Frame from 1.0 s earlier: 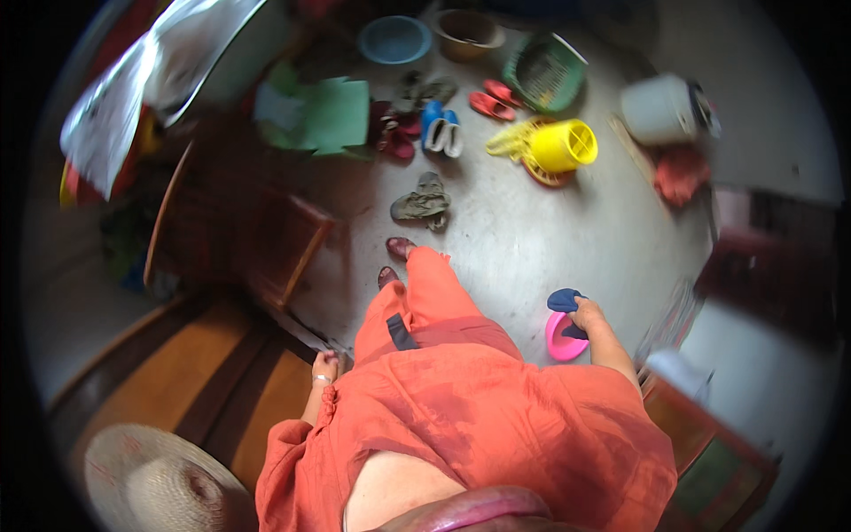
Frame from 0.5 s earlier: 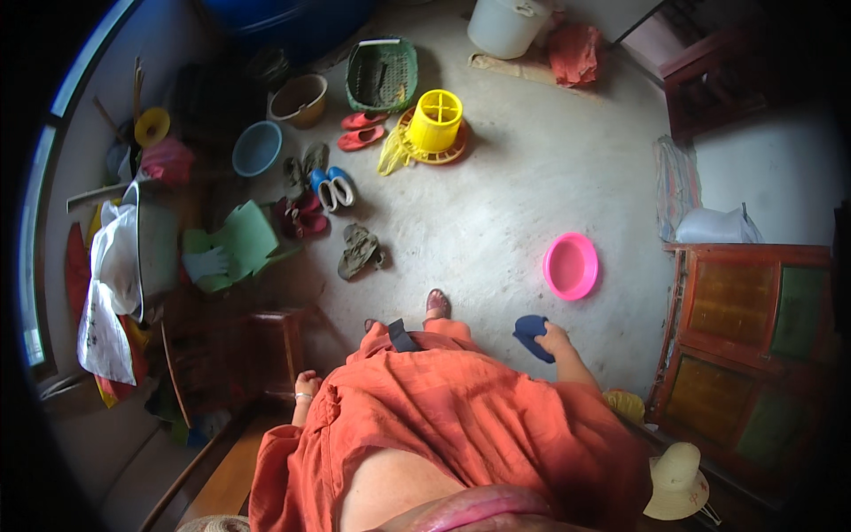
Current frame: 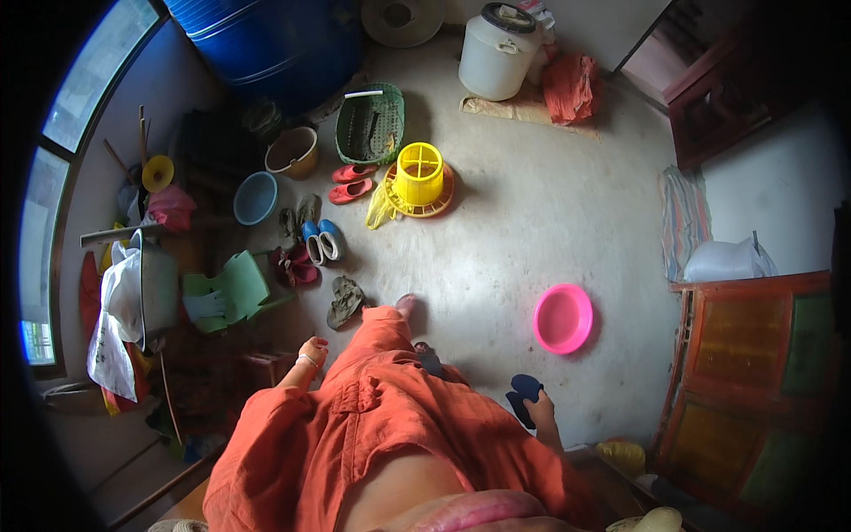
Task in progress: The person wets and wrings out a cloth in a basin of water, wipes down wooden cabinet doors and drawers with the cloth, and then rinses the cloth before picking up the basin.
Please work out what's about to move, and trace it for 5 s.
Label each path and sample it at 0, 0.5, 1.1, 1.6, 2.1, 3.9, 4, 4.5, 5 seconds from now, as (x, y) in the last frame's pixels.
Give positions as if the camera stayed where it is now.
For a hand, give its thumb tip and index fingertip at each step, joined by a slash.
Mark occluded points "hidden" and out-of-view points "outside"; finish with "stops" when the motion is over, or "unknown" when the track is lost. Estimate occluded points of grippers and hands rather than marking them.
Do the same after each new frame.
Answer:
dark blue cloth: (524, 396) (543, 394) (571, 345) (590, 298) (568, 326) (549, 318) (548, 319) (557, 318) (561, 326)
left hand: (322, 348)/(324, 342) (371, 240)/(375, 236) (459, 236)/(467, 231) (561, 292)/(553, 292) (554, 306)/(554, 303) (547, 315)/(542, 301) (553, 315)/(544, 307) (558, 314)/(556, 321) (573, 326)/(566, 331)
right hand: (525, 400)/(533, 389) (539, 402)/(549, 396) (572, 348)/(579, 343) (591, 301)/(594, 298) (590, 341)/(586, 342) (541, 326)/(550, 319) (539, 327)/(545, 321) (562, 321)/(568, 318) (570, 322)/(566, 320)

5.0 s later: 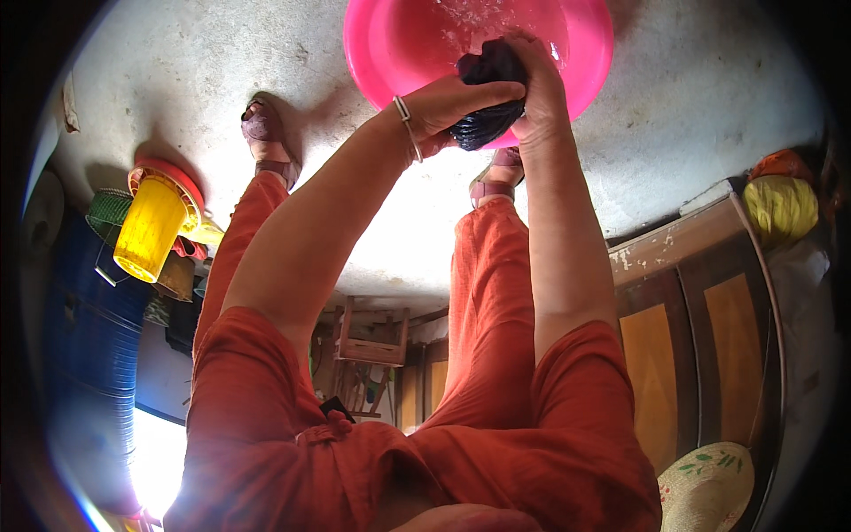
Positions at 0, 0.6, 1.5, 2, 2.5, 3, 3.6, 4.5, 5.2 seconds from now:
dark blue cloth: (489, 90) (490, 97) (470, 116) (433, 220) (384, 380) (651, 395) (549, 165) (729, 402) hidden
left hand: (520, 85)/(517, 95) (515, 143)/(517, 117) (458, 127)/(442, 112) (422, 280)/(409, 206) (372, 402)/(350, 358) (327, 292)/(329, 247) (355, 33)/(331, 5) (137, 30)/(159, 1) unknown
right hand: (515, 37)/(503, 30) (483, 31)/(476, 37) (482, 75)/(479, 82) (452, 187)/(470, 151) (363, 422)/(432, 259) (674, 418)/(733, 309) (557, 147)/(577, 117) (764, 404)/(817, 278) unknown

